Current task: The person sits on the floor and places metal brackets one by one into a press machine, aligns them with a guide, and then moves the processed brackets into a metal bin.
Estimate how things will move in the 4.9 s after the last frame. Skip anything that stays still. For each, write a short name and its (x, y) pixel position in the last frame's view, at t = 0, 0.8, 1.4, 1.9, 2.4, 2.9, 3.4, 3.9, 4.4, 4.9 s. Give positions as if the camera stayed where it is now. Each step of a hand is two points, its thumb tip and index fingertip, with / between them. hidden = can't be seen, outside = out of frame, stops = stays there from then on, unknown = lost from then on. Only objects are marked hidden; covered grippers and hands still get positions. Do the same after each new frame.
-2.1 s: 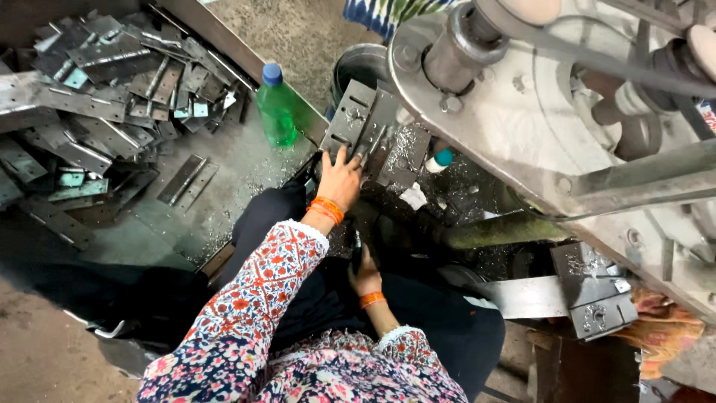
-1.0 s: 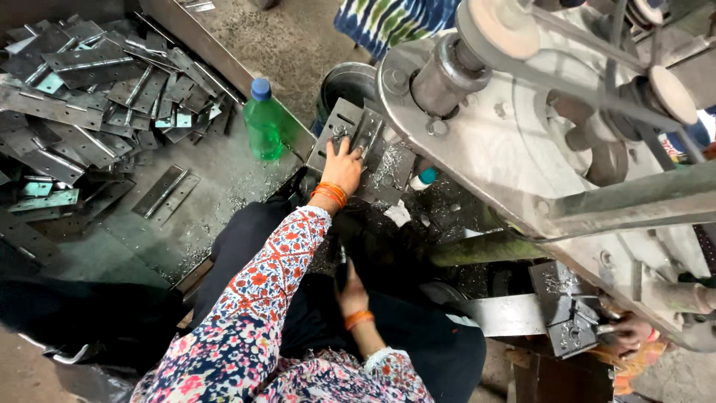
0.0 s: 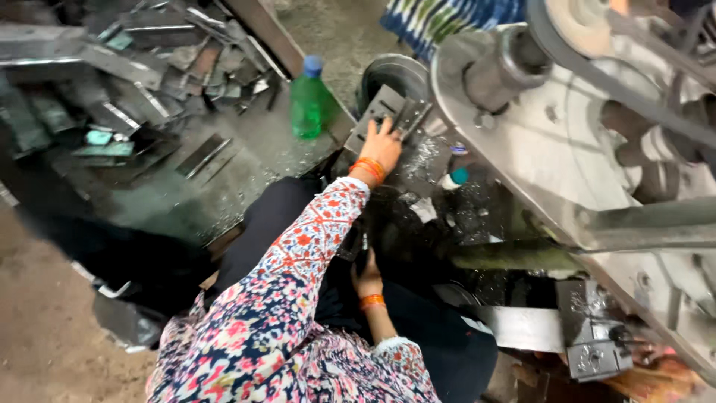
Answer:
steel hinge bracket with holes: (208, 159) (207, 154) (247, 160) (400, 168) (400, 165) (393, 162) (399, 159) (401, 145) (400, 142) (405, 139)
machine lever with black handle: (362, 253) (370, 236) (367, 237) (370, 236) (371, 233) (370, 235) (371, 233) (352, 258) (359, 252) (365, 249)
left hand: (396, 150)/(396, 144) (210, 171)/(190, 139) (239, 167)/(215, 133) (378, 172)/(381, 145) (367, 189)/(373, 181) (367, 203)/(365, 193) (368, 190)/(369, 180) (370, 183)/(373, 171) (371, 172)/(371, 167) (378, 168)/(379, 162)
right hand: (352, 262)/(372, 245) (364, 257)/(380, 235) (361, 256)/(379, 234) (364, 258)/(381, 234) (365, 251)/(384, 230) (364, 250)/(381, 226) (365, 249)/(382, 226) (342, 276)/(364, 252) (353, 270)/(372, 244) (357, 269)/(376, 241)

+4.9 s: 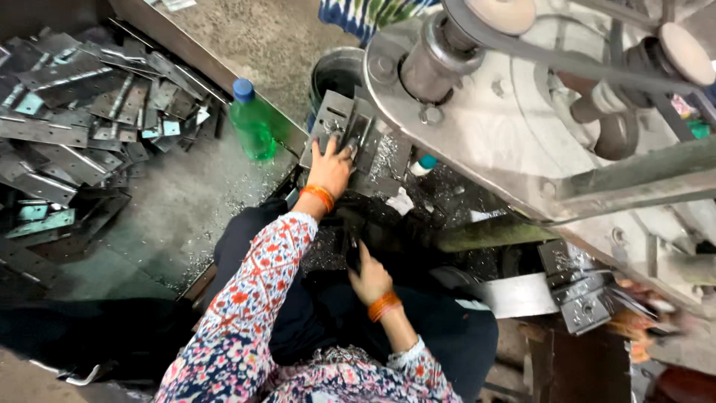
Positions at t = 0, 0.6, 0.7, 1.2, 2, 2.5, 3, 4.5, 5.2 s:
steel hinge bracket with holes: (362, 137) (361, 125) (362, 123) (360, 120) (356, 179) (372, 199) (354, 181) (358, 144) (360, 132)
machine lever with black handle: (354, 252) (348, 261) (351, 258) (341, 264) (357, 250) hidden hidden (344, 266) (346, 265)
left hand: (346, 168)/(346, 162) (351, 153)/(352, 147) (351, 153)/(350, 146) (352, 142)/(355, 134) (334, 203)/(340, 183) (342, 192)/(342, 178) (327, 171)/(321, 155) (344, 172)/(343, 161) (351, 165)/(351, 153)
right hand: (350, 274)/(362, 242) (341, 278)/(358, 250) (346, 274)/(361, 242) (336, 276)/(351, 254) (353, 270)/(367, 241) (388, 217)/(394, 209) (372, 209)/(374, 189) (339, 274)/(355, 250) (338, 282)/(356, 257)

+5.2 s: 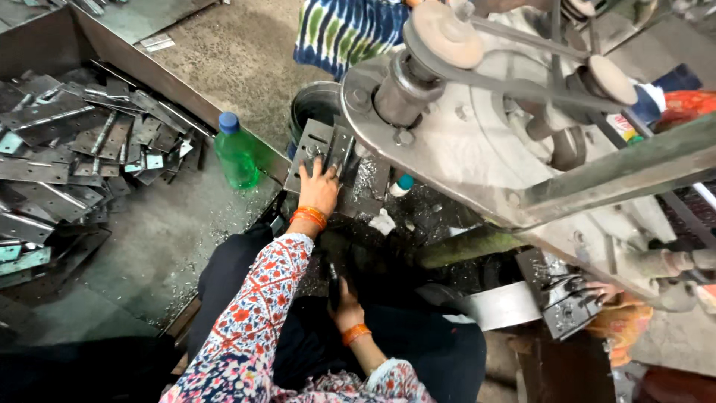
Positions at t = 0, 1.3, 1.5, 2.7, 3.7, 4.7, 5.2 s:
green plastic bottle with blue cap: (236, 154) (236, 154) (236, 154) (160, 228) (82, 324) (40, 331) (28, 358)
machine lever with black handle: (333, 287) (337, 292) (340, 282) (343, 279) (346, 270) (342, 277) (342, 277)
left hand: (336, 189)/(336, 178) (334, 179)/(334, 168) (323, 188)/(325, 167) (154, 203)/(101, 174) (55, 321)/outside (62, 299)/outside (238, 254)/(209, 218)
right hand: (326, 304)/(343, 278) (331, 312)/(347, 282) (338, 304)/(353, 273) (340, 298)/(352, 267) (344, 293)/(357, 263) (338, 298)/(352, 268) (339, 303)/(354, 267)

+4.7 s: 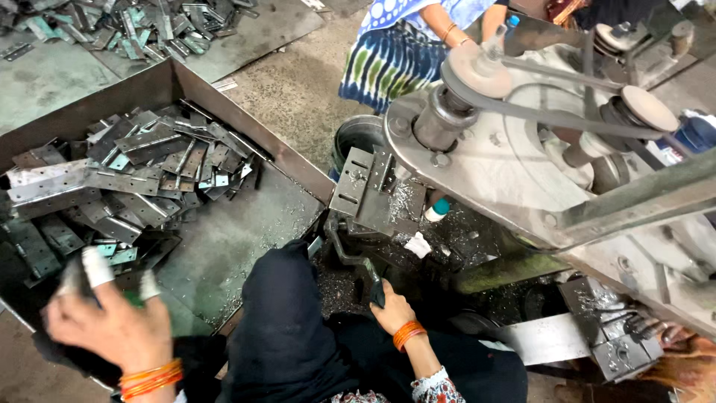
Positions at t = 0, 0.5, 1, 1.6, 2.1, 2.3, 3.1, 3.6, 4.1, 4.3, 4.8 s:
green plastic bottle with blue cap: (132, 300) (124, 329) stops
machine lever with black handle: (375, 284) (375, 285) (381, 292) (379, 315) (385, 317) (383, 316) (374, 311) (381, 306) (382, 296) (383, 296) (376, 300)
heap of steel hinge brackets: (151, 170) (151, 170) (151, 170) (154, 168) (179, 160) (204, 164) (188, 184) (202, 201) (210, 213) (211, 220) (206, 219)
left hand: (149, 276)/(94, 263) (287, 250)/(266, 216) (252, 216)/(236, 195) (176, 143)/(165, 138) (193, 134)/(184, 127) (229, 138)/(224, 131) (218, 176)/(210, 170) (230, 199)/(218, 195) (236, 209)/(223, 201) (234, 212)/(221, 204) (260, 222)/(247, 206)
right hand: (371, 305)/(384, 277) (372, 309)/(386, 276) (377, 315)/(390, 281) (377, 334)/(386, 299) (369, 332)/(380, 300) (370, 333)/(381, 300) (372, 333)/(381, 299) (377, 326)/(389, 295) (380, 315)/(391, 286) (381, 317)/(391, 288) (373, 322)/(385, 291)

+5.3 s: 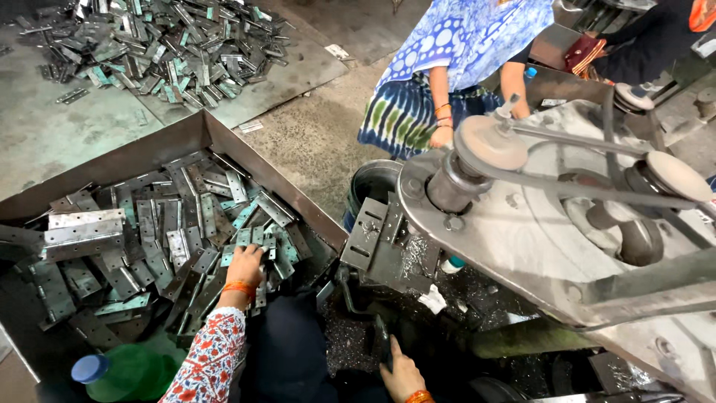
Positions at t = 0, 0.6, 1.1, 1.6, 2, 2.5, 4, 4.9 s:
dark steel hinge bracket with holes: hidden (245, 239) (370, 274) (384, 257) (386, 247) (389, 242) (392, 236) (391, 223)
left hand: (260, 269)/(264, 250) (247, 246)/(253, 235) (362, 291)/(374, 279) (373, 302)/(384, 288) (374, 280)/(386, 264) (376, 277)/(383, 270) (377, 268)/(377, 260) (380, 249)/(381, 240)
right hand: (380, 367)/(394, 332) (379, 361)/(392, 327) (378, 357)/(394, 328) (377, 359)/(392, 327) (375, 354)/(392, 321) (377, 354)/(392, 323) (382, 360)/(395, 332) (375, 352)/(391, 321)

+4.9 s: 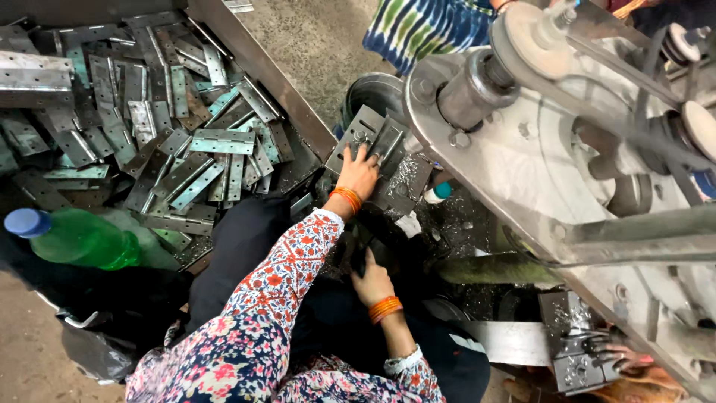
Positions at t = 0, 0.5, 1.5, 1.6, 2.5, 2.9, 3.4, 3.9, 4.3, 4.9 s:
dark steel hinge bracket with holes: (388, 148) (391, 145) (392, 141) (393, 141) (396, 136) (389, 144) (379, 173) (376, 194) (395, 212) (378, 181)
machine lever with black handle: (359, 255) (356, 268) (364, 251) (362, 252) (350, 268) (356, 268) (366, 256) (365, 262) hidden hidden
left hand: (373, 173)/(374, 165) (375, 177)/(377, 164) (372, 175)/(375, 165) (374, 175)/(375, 166) (378, 161)/(381, 146) (381, 168)/(378, 154) (359, 213)/(365, 199) (369, 210)/(376, 195) (372, 200)/(375, 189) (351, 196)/(361, 172)
right hand: (351, 272)/(372, 245) (349, 281)/(367, 256) (358, 268)/(375, 243) (356, 268)/(373, 244) (339, 281)/(360, 260) (348, 280)/(368, 258) (360, 273)/(378, 248) (358, 270)/(376, 251) (411, 230)/(416, 223) (364, 221)/(367, 202)

